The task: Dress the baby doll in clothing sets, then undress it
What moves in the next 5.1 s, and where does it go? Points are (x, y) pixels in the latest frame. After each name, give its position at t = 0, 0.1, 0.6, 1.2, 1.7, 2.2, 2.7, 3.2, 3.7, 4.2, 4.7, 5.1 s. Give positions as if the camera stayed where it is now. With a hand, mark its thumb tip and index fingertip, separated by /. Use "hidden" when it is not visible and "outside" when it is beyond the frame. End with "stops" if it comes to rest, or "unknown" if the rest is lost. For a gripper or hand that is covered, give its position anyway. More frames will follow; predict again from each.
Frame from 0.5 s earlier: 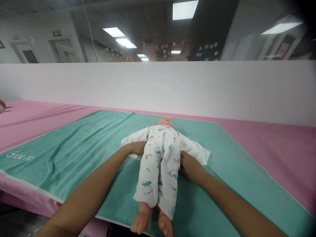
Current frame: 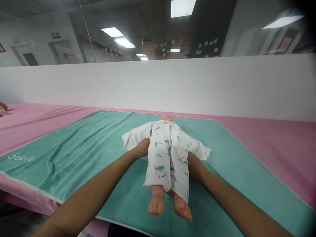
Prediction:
baby doll in printed pants: (167, 146) (167, 146) (167, 152) (162, 156) stops
white printed baby shirt: (177, 133) (177, 133) (176, 137) (172, 137) (169, 135) (165, 135) (166, 136) (162, 137) (161, 137) (165, 137) stops
left hand: (155, 150)/(152, 151) (155, 150)/(154, 151) (154, 152)/(154, 151) (138, 132)/(133, 137) (139, 132)/(138, 135) (143, 135)/(142, 133) (153, 136)/(159, 132) (153, 150)/(160, 152) (154, 151)/(161, 153) (152, 151)/(159, 154) (163, 154)/(161, 149) (163, 152)/(163, 154)
right hand: (176, 162)/(170, 157) (178, 164)/(171, 158) (188, 172)/(186, 175) (201, 146)/(210, 155) (204, 138)/(206, 141) (161, 155)/(157, 154) (163, 157)/(160, 157) (162, 129)/(162, 128) (163, 124)/(165, 127) (173, 123)/(172, 125) (172, 125)/(173, 124) (172, 125)/(173, 124)

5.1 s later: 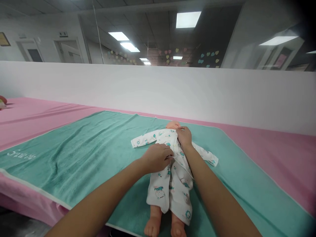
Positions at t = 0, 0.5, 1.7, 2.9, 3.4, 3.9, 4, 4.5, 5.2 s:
left hand: (172, 157)/(172, 159) (179, 162)/(180, 165) (173, 150)/(170, 156) (173, 129)/(173, 131) (172, 129)/(173, 131) (171, 129)/(171, 131) (171, 129)/(171, 131) (171, 128)/(172, 131) (175, 131)/(174, 133)
right hand: (178, 131)/(179, 129) (179, 131)/(179, 129) (182, 130)/(180, 131) (179, 127)/(177, 130) (179, 128)/(177, 131) (178, 128)/(176, 131) (178, 129)/(176, 132) (176, 129)/(174, 132) (178, 130)/(175, 135)

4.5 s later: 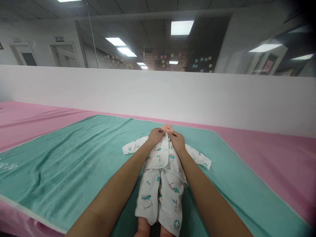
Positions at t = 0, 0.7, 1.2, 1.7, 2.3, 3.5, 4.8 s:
right hand: (169, 133)/(167, 136) (171, 134)/(168, 140) (171, 135)/(170, 136) (169, 135)/(168, 135) (169, 136)/(167, 134) (169, 135)/(171, 135) (167, 143)/(171, 144)

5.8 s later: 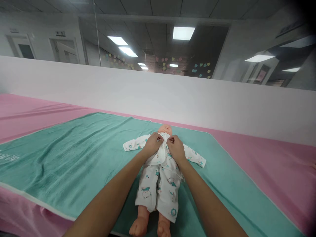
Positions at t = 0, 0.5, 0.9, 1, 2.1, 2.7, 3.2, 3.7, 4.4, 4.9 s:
left hand: (162, 139)/(163, 140) (162, 139)/(165, 133) stops

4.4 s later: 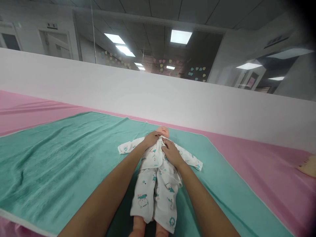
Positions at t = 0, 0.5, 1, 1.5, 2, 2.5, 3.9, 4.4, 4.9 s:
left hand: (159, 136)/(164, 136) (159, 136)/(164, 137) (159, 135)/(165, 134) (160, 146)/(162, 146) (164, 154)/(162, 154) (160, 147)/(164, 143) stops

